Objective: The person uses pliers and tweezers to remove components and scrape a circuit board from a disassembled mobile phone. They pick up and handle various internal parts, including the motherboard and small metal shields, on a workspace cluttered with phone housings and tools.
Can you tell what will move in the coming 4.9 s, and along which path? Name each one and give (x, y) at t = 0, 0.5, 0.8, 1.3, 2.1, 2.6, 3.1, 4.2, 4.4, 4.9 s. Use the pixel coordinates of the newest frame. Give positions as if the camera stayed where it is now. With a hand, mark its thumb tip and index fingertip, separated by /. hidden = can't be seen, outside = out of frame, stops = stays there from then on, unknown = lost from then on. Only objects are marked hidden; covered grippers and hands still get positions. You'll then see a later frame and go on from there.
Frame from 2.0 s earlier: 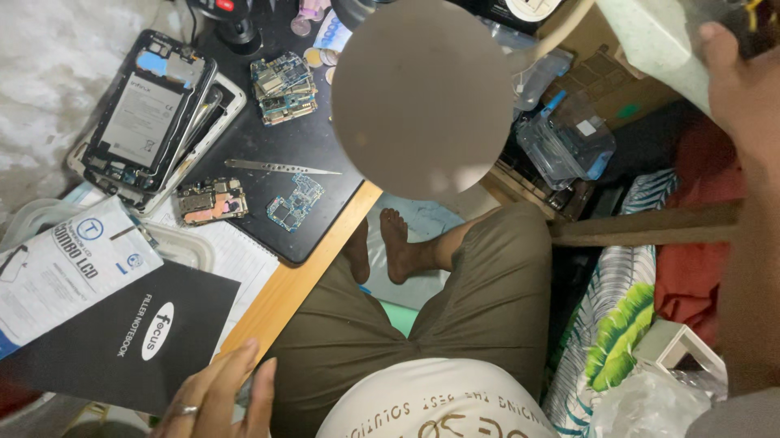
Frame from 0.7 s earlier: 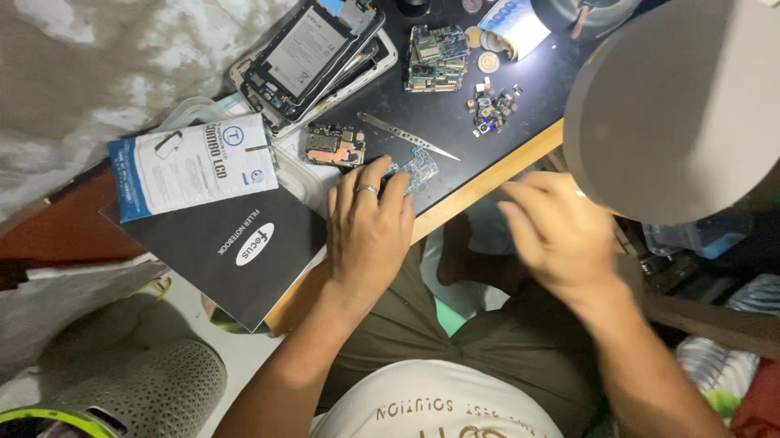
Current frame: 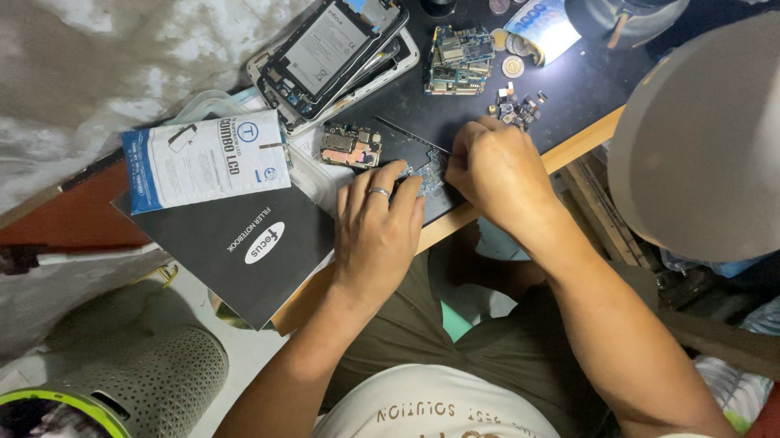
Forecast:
metal tweezers: (420, 139) (532, 189) (530, 204) (522, 206) (515, 212) stops
small blue notched circuit board: (425, 178) (435, 176) (437, 171) (442, 172) (444, 175) stops
left hand: (423, 202)/(416, 178) (425, 200)/(420, 176) (438, 195)/(430, 173) (442, 190)/(435, 171) (455, 194)/(438, 177) (452, 196)/(438, 178) stops
right hand: (458, 163)/(466, 156) (502, 218)/(508, 212) (510, 198)/(512, 190) (505, 188)/(503, 179) (494, 193)/(497, 186) (495, 194)/(497, 187) (496, 195)/(498, 190) (493, 191)/(498, 185) stops

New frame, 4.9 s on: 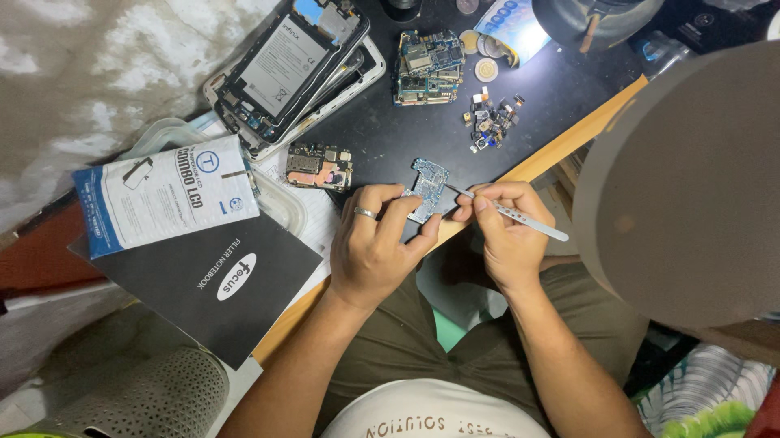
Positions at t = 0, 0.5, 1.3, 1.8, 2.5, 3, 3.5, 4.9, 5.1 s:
metal tweezers: (507, 212) (507, 212) (507, 213) (505, 213) (502, 225) (501, 231) stops
small blue notched circuit board: (427, 189) (425, 191) (423, 196) (421, 201) (417, 208) stops
left hand: (432, 215)/(415, 199) (433, 219)/(414, 206) (431, 223)/(414, 210) (424, 225)/(411, 214) (413, 229)/(401, 206) stops
right hand: (480, 197)/(482, 194) (480, 200)/(484, 196) (478, 201)/(482, 197) (479, 200)/(483, 196) (472, 213)/(478, 209) (470, 218)/(476, 214) stops

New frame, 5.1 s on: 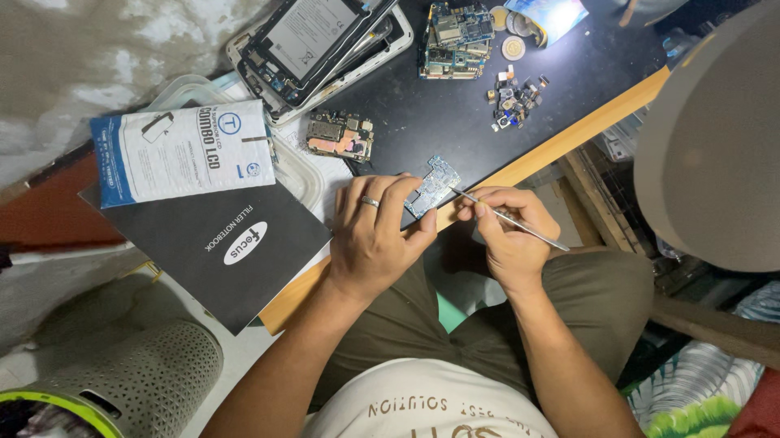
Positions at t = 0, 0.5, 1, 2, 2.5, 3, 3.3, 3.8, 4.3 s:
metal tweezers: (509, 219) (505, 227) (501, 227) (500, 226) (504, 224) (495, 219) stops
left hand: (429, 208)/(416, 180) (433, 208)/(418, 183) (432, 207)/(419, 187) (431, 208)/(419, 187) (416, 201)/(421, 169) (417, 200)/(420, 163) stops
right hand: (480, 202)/(486, 198) (472, 212)/(479, 207) (468, 213)/(477, 207) (468, 212)/(474, 208) (470, 212)/(476, 207) (463, 210)/(469, 204) stops

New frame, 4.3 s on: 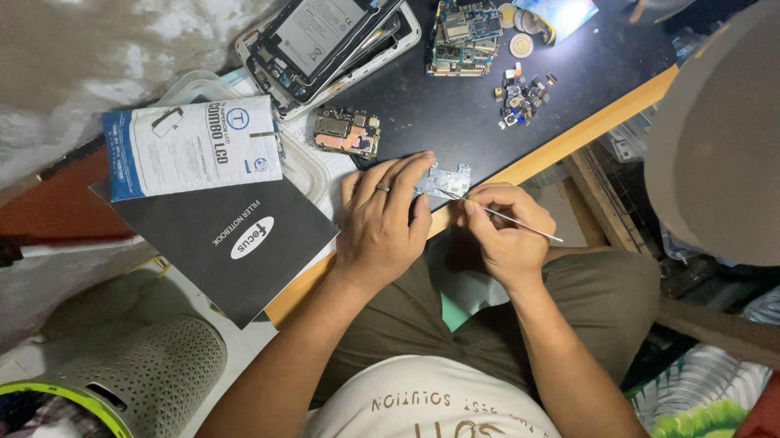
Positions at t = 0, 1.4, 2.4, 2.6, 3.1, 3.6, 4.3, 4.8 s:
metal tweezers: (500, 215) (492, 196) (478, 238) (478, 239) (482, 239) (534, 211) (515, 201) (507, 202)
left hand: (424, 197)/(428, 155) (423, 199)/(429, 166) (432, 191)/(433, 178) (431, 193)/(433, 181) (434, 191)/(428, 166) (438, 189)/(420, 157) (453, 221)/(430, 156) (437, 225)/(431, 182)
right hand: (470, 204)/(474, 200) (457, 181)/(468, 162) (453, 208)/(457, 209) (452, 212)/(457, 212) (447, 215)/(456, 214) (505, 189)/(495, 161) (500, 188)/(502, 185) (488, 189)/(490, 186)

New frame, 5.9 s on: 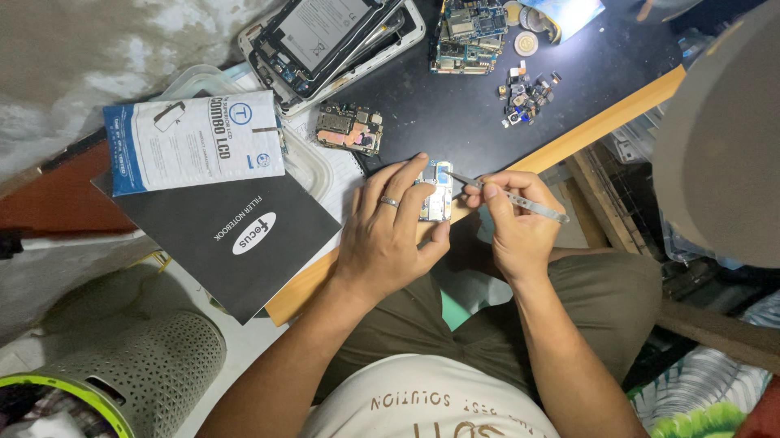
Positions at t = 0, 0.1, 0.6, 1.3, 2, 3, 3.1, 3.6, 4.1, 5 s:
small blue notched circuit board: (436, 192) (437, 192) (437, 191) (439, 194) (438, 195) (435, 193) (435, 193) (431, 181) stops
left hand: (440, 224)/(429, 190) (440, 224)/(429, 190) (440, 223)/(429, 189) (443, 223)/(431, 195) (441, 223)/(429, 197) (439, 224)/(428, 194) (438, 224)/(427, 194) (424, 219)/(426, 185) (420, 200)/(424, 177) (420, 199)/(424, 179)

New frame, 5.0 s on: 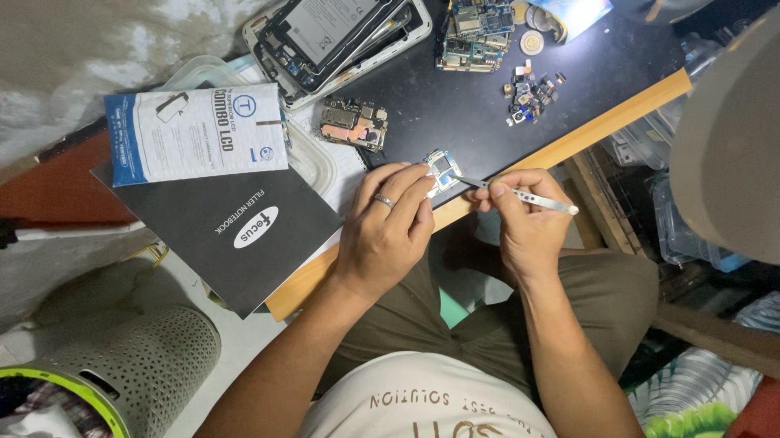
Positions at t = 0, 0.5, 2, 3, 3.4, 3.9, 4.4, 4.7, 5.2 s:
left hand: (425, 198)/(430, 178) (424, 199)/(429, 177) (424, 198)/(429, 176) (425, 199)/(430, 177) (423, 202)/(438, 171) (432, 207)/(444, 180) (432, 198)/(433, 176) (447, 199)/(445, 186) (446, 193)/(439, 199)
right hand: (498, 185)/(501, 184) (492, 186)/(497, 185) (495, 187)/(498, 188) (500, 186)/(502, 186) (503, 185)/(505, 187) (518, 185)/(518, 187) stops

